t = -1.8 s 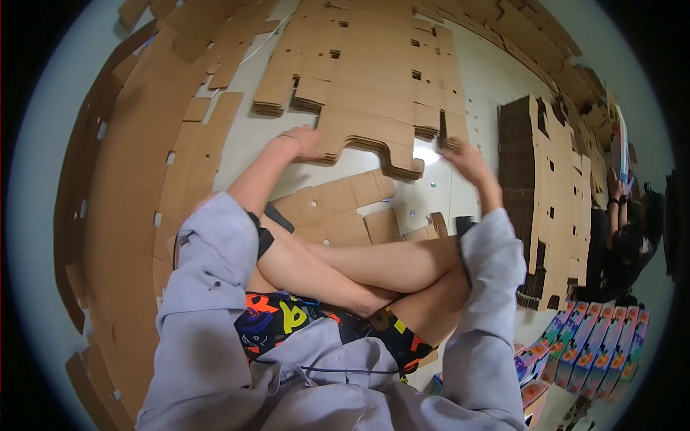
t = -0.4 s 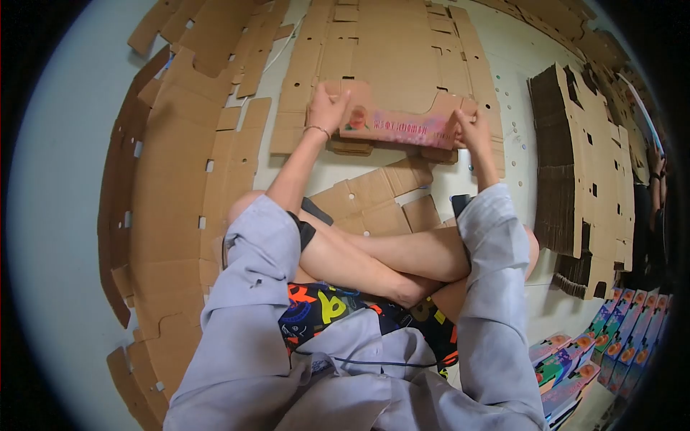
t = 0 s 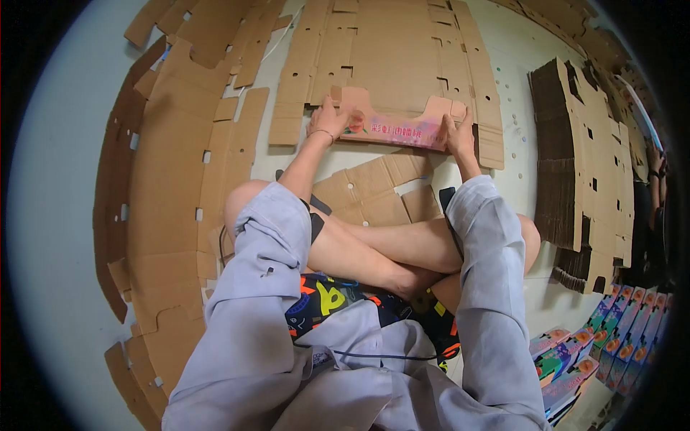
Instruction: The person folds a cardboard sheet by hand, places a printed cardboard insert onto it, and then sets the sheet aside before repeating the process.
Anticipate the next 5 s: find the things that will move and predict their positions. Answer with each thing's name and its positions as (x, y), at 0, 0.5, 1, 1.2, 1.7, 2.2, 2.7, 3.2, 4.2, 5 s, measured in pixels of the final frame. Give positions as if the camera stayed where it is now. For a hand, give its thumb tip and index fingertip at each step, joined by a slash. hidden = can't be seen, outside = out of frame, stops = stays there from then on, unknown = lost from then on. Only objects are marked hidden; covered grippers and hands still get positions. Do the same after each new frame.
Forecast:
die-cut cardboard box sheet with printed side: (392, 58) (393, 54) (398, 60) (396, 60) (397, 61) (408, 41) (416, 36) (404, 34) (393, 38) (399, 33)
left hand: (353, 109)/(321, 95) (363, 133)/(359, 109) (309, 105)/(325, 110) (361, 127)/(361, 122) (355, 139)/(347, 109) (335, 79)/(345, 67) (331, 79)/(332, 73) (352, 96)/(349, 99) (356, 92)/(350, 108) (360, 94)/(339, 91)
right hand: (446, 115)/(468, 107) (434, 133)/(441, 115) (473, 116)/(473, 129) (430, 132)/(430, 127) (425, 150)/(438, 136) (472, 99)/(459, 84) (454, 100)/(457, 85) (439, 104)/(430, 110) (438, 98)/(440, 106) (430, 95)/(448, 96)

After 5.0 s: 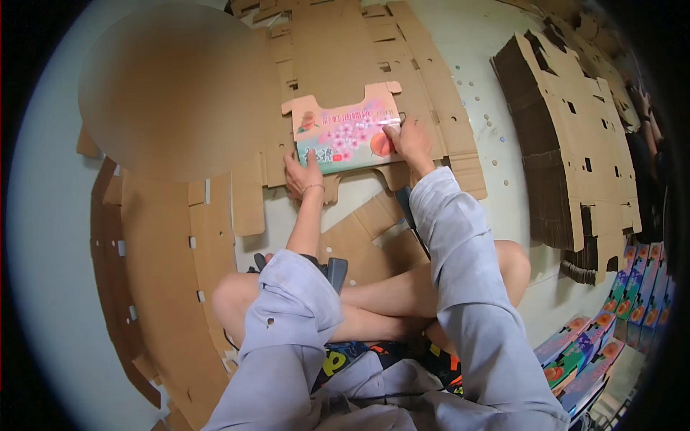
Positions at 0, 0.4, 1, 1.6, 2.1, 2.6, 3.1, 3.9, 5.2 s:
die-cut cardboard box sheet with printed side: (334, 70) (334, 77) (334, 82) (341, 101) (343, 120) (340, 114) stops
left hand: (313, 152)/(293, 154) (299, 178)/(284, 179) (372, 166)/(345, 129) (246, 140)/(242, 136) (238, 179)/(234, 180) (212, 183)/(223, 169) (243, 163)/(236, 166) (266, 147)/(249, 145) (283, 163)/(275, 138)
right hand: (386, 130)/(406, 122) (391, 151)/(403, 156) (387, 150)/(404, 140) (397, 171)/(397, 155) (474, 140)/(477, 142) (470, 129)/(473, 143) (456, 128)/(471, 137) (434, 154)/(442, 135) (428, 153)/(431, 119)

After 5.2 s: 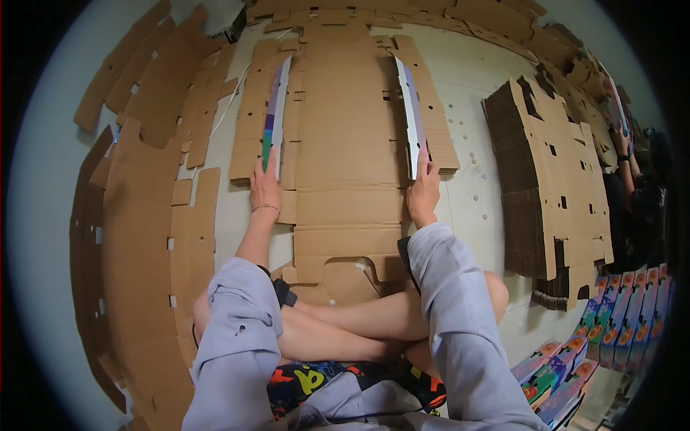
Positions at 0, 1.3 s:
left hand: (276, 176)/(272, 150) (295, 181)/(293, 144)
right hand: (417, 184)/(424, 152) (400, 181)/(419, 145)

